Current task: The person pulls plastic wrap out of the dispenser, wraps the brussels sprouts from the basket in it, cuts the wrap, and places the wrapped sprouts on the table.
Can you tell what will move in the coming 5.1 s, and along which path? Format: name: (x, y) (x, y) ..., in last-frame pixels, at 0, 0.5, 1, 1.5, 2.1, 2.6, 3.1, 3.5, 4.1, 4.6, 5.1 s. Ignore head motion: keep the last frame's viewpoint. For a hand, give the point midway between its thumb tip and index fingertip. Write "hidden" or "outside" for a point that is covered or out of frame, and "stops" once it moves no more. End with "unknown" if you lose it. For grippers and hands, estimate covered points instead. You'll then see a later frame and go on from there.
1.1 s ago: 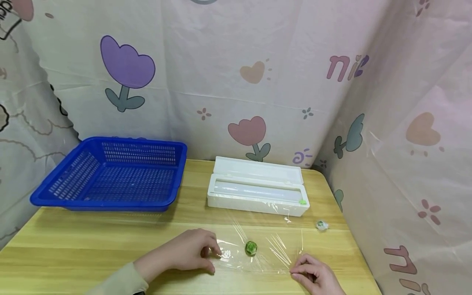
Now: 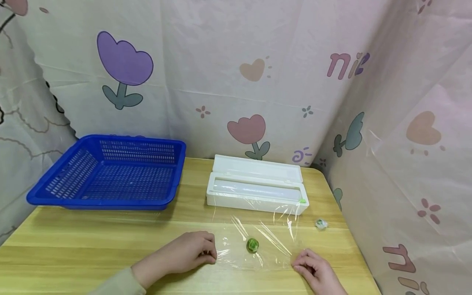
green brussels sprout: (252, 245) (252, 245) (251, 240) (251, 238) (251, 234) (250, 233) (249, 233) (250, 234) (254, 237) (254, 235) (253, 232)
clear plastic wrap sheet: (256, 238) (256, 233) (255, 230) (255, 228) (253, 225) (252, 225) (252, 225) (253, 225) stops
left hand: (210, 267) (208, 258) (209, 249) (210, 240) (210, 231) (210, 229) (209, 229) (209, 227) (231, 243) (218, 239) (217, 228)
right hand: (291, 272) (291, 264) (291, 258) (290, 246) (286, 238) (283, 237) (282, 237) (287, 228) (281, 227) (287, 233) (286, 230)

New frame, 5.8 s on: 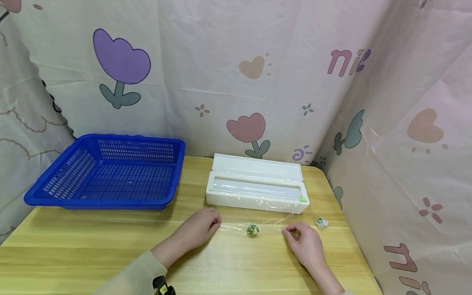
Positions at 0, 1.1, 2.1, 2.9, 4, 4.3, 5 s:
green brussels sprout: (253, 230) (253, 234) (252, 233) (251, 223) (252, 220) (252, 217) (252, 214)
clear plastic wrap sheet: (254, 223) (256, 224) (255, 218) (255, 214) (257, 212) stops
left hand: (215, 228) (217, 229) (248, 236) (247, 228) (246, 224) (245, 221) (246, 218)
right hand: (282, 233) (285, 225) (250, 239) (250, 228) (252, 220) stops

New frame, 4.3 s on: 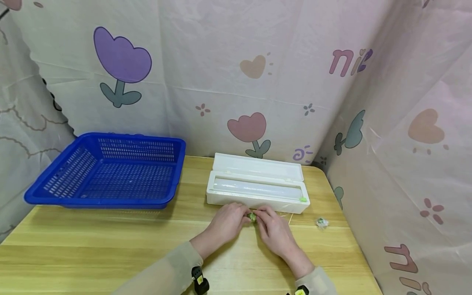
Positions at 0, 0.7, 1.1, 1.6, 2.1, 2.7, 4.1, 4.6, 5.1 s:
clear plastic wrap sheet: (257, 211) (258, 209) (258, 208) (257, 209) (257, 209) (258, 212) (268, 219) stops
right hand: (250, 218) (250, 217) (249, 216) (249, 218) (249, 218) (257, 218) (298, 199) stops

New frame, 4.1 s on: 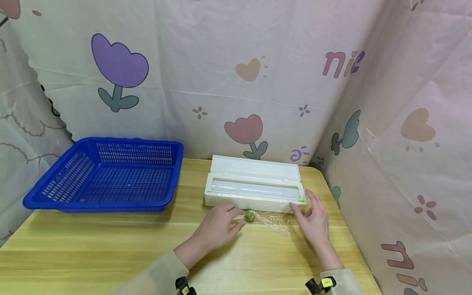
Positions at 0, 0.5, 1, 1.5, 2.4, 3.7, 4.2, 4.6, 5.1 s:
left hand: (240, 221) (240, 222) (241, 221) (251, 216) (289, 221) (307, 216) (306, 215) (305, 215) (297, 213)

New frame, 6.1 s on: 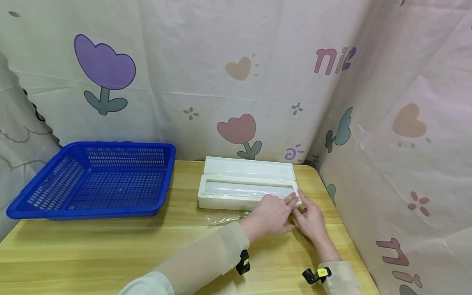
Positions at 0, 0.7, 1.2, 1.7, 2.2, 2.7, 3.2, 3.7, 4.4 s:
left hand: (294, 215) (290, 221) (287, 221) (284, 219) (281, 218) (288, 216) (295, 217) stops

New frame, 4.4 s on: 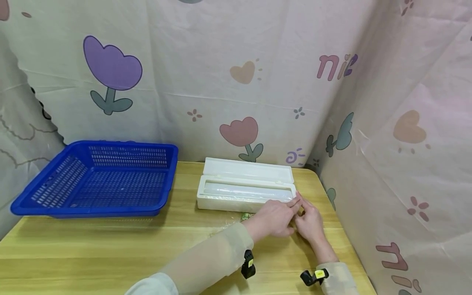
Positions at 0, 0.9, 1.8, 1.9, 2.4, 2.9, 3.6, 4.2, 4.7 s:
left hand: (295, 218) (293, 214) (282, 213) (282, 213) (281, 214) (281, 211) (247, 209) (234, 211) (227, 213)

